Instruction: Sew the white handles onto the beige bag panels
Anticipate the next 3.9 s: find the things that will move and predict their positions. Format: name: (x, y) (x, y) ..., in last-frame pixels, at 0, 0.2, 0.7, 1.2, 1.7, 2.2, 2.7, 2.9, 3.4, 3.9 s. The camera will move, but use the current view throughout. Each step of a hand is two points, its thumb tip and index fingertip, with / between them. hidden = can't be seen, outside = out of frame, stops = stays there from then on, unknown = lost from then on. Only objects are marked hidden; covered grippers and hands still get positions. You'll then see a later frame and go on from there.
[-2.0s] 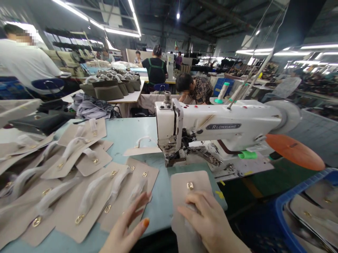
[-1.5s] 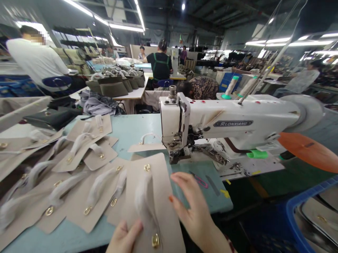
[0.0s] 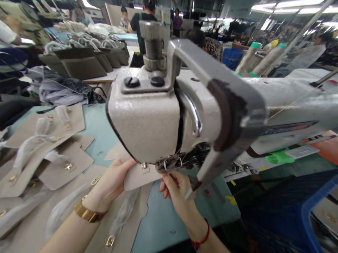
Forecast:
beige bag panel with white handle: (139, 172) (139, 171) (138, 162) (135, 163) (133, 161) (126, 157) (120, 180) (123, 194) (130, 192) (130, 192)
beige bag panel with white handle: (115, 153) (115, 153) (115, 153) (115, 153) (115, 153) (115, 153) (115, 153) (115, 153) (115, 153) (117, 144)
pink thread snips: (206, 191) (206, 191) (206, 191) (206, 191) (206, 191) (206, 191) (206, 191) (206, 191) (199, 186) (204, 187)
left hand: (142, 159)/(142, 149) (141, 158)/(141, 151) (146, 176)/(147, 184) (146, 173)/(145, 178) (143, 168)/(139, 182) (145, 177)/(141, 193) (157, 191)/(161, 212) (164, 193)/(170, 214) (147, 204)/(153, 204) (112, 130)/(114, 130)
right hand: (164, 172)/(162, 190) (164, 172)/(162, 189) (160, 174)/(155, 191) (160, 168)/(153, 186) (158, 166)/(149, 185) (158, 168)/(151, 186) (163, 169)/(165, 190) (165, 168)/(170, 187) (197, 186)/(196, 180) (203, 189)/(199, 184)

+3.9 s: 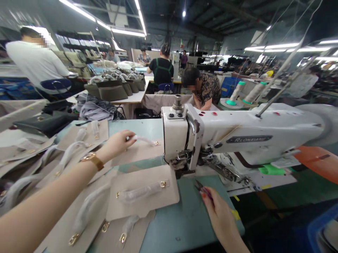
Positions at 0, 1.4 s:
left hand: (137, 139)/(136, 140) (145, 218)/(148, 194)

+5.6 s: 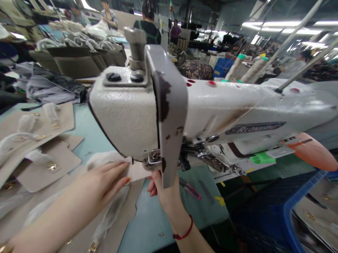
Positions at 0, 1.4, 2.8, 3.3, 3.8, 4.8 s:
beige bag panel with white handle: (114, 167) (108, 170) (123, 173) (109, 197) (122, 222) (143, 225)
left hand: (123, 190)/(130, 179) (147, 164)/(141, 180) (146, 184)/(146, 185) unknown
right hand: (152, 166)/(149, 181) (158, 202)/(153, 208) (154, 177)/(143, 177) (144, 171)/(138, 185) (149, 173)/(151, 189) (156, 202)/(156, 213)

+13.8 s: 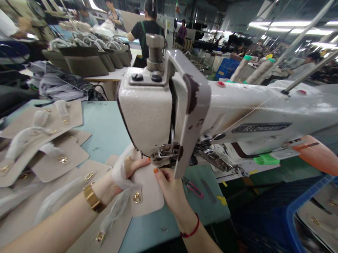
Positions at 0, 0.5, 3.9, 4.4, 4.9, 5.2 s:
beige bag panel with white handle: (140, 179) (141, 179) (140, 173) (140, 173) (140, 168) (136, 164)
right hand: (155, 170)/(153, 181) (156, 168)/(156, 181) (157, 183)/(155, 197) (158, 183)/(157, 198) (163, 190)/(157, 197) (162, 202)/(158, 211)

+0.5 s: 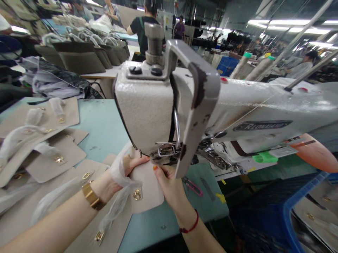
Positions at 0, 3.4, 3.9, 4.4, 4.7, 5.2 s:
beige bag panel with white handle: (140, 178) (139, 172) (140, 172) (139, 167) (135, 163) (133, 159)
right hand: (155, 167)/(156, 180) (157, 182)/(155, 196) (158, 181)/(156, 196) (162, 189)/(157, 196) (162, 201)/(158, 210) (160, 200)/(158, 209)

